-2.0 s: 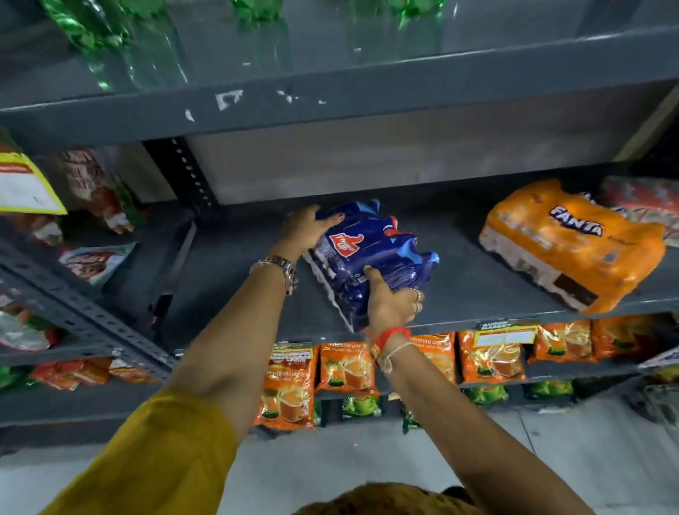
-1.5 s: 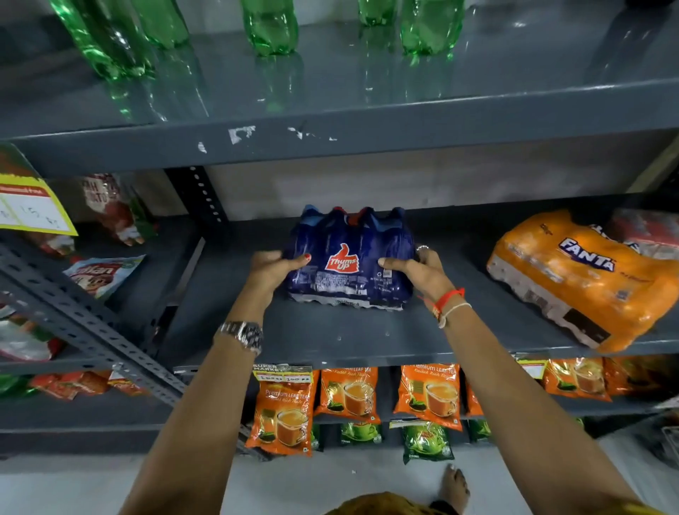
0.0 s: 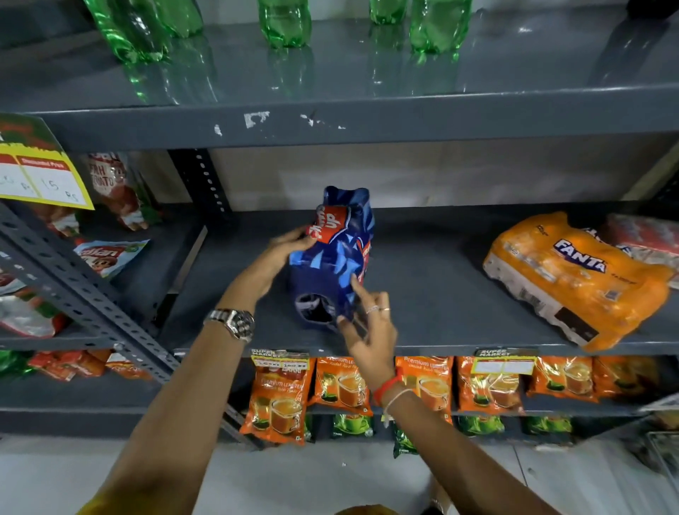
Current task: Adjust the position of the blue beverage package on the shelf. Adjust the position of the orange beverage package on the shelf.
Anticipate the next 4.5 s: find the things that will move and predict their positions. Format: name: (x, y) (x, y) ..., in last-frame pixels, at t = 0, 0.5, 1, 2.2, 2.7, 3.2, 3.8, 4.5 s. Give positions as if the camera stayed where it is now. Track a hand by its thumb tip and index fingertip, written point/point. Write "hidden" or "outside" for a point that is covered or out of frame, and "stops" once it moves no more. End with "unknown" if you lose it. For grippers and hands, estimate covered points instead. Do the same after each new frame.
blue Thums Up bottle pack: (332, 256) (314, 258) (306, 255) (285, 281) stops
orange Fanta bottle pack: (577, 279) (577, 279) (577, 279) (577, 279) (577, 279) (574, 274) (567, 255) (545, 269)
left hand: (318, 240)/(323, 231) (274, 284)/(244, 276) (241, 245)/(266, 250) (213, 270)/(233, 274) (359, 321)/(325, 325) (529, 229)/(506, 236) (535, 279)/(514, 266) (548, 321)/(486, 310)
right hand: (338, 316)/(351, 277) (362, 257)/(368, 235) (360, 231)/(358, 238) (343, 259)/(342, 251) (510, 269)/(528, 253) (604, 316)/(599, 329) (612, 288)/(616, 262) (631, 267)/(633, 242)

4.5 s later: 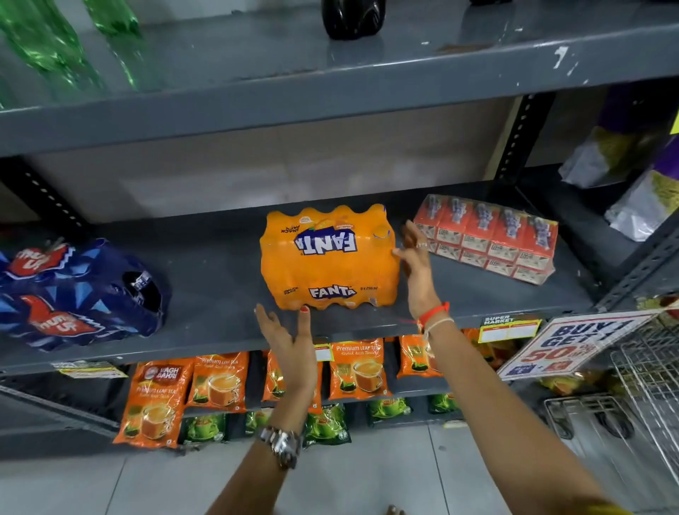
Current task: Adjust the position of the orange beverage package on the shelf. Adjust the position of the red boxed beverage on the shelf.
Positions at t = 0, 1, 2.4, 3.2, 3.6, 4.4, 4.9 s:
orange Fanta bottle pack: (330, 258) (306, 248) (297, 271) stops
left hand: (307, 309)/(260, 304) (234, 228)/(240, 230) (231, 244)/(239, 243) (480, 256)/(437, 224) (436, 228)/(429, 234) (445, 279)/(420, 270) (475, 229)/(461, 222)
right hand: (392, 251)/(405, 225) (293, 312)/(281, 280) (361, 249)/(363, 238) (521, 238)/(528, 246) (530, 233)/(538, 239) (536, 217)/(534, 202) (537, 275)/(552, 262)

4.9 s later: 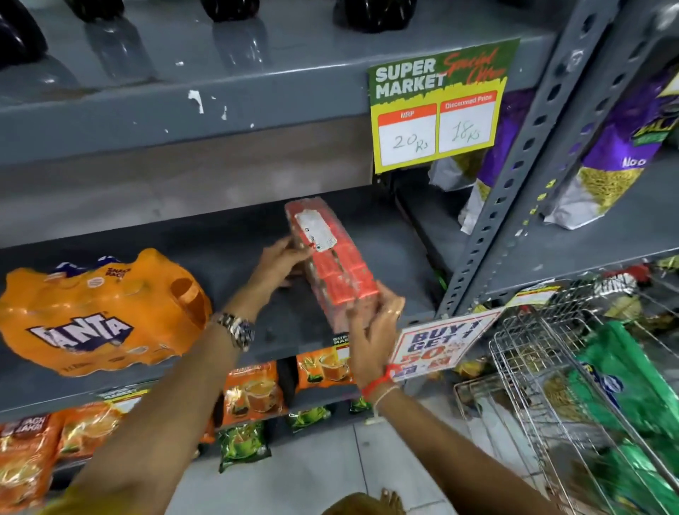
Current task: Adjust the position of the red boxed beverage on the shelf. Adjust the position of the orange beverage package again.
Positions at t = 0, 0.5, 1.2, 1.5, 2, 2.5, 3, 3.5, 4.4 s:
orange Fanta bottle pack: (103, 315) (103, 315) (103, 315) (103, 315) (103, 315) (103, 315) (103, 315) (79, 327) (100, 322)
red Maaza juice box pack: (331, 262) (345, 261) (343, 273) (351, 287) (354, 287) (366, 284) stops
left hand: (313, 249)/(308, 239) (313, 236)/(307, 219) (282, 270)/(290, 267) (287, 282)/(293, 277) (289, 287)/(292, 282) (201, 344)/(214, 327) outside/(39, 310) outside/(40, 320) outside
right hand: (354, 298)/(368, 283) (302, 305)/(301, 283) (397, 245)/(399, 234) (409, 262)/(413, 252) (410, 262)/(415, 256) (345, 345)/(364, 331) (204, 281)/(183, 275) (163, 305)/(142, 312) outside

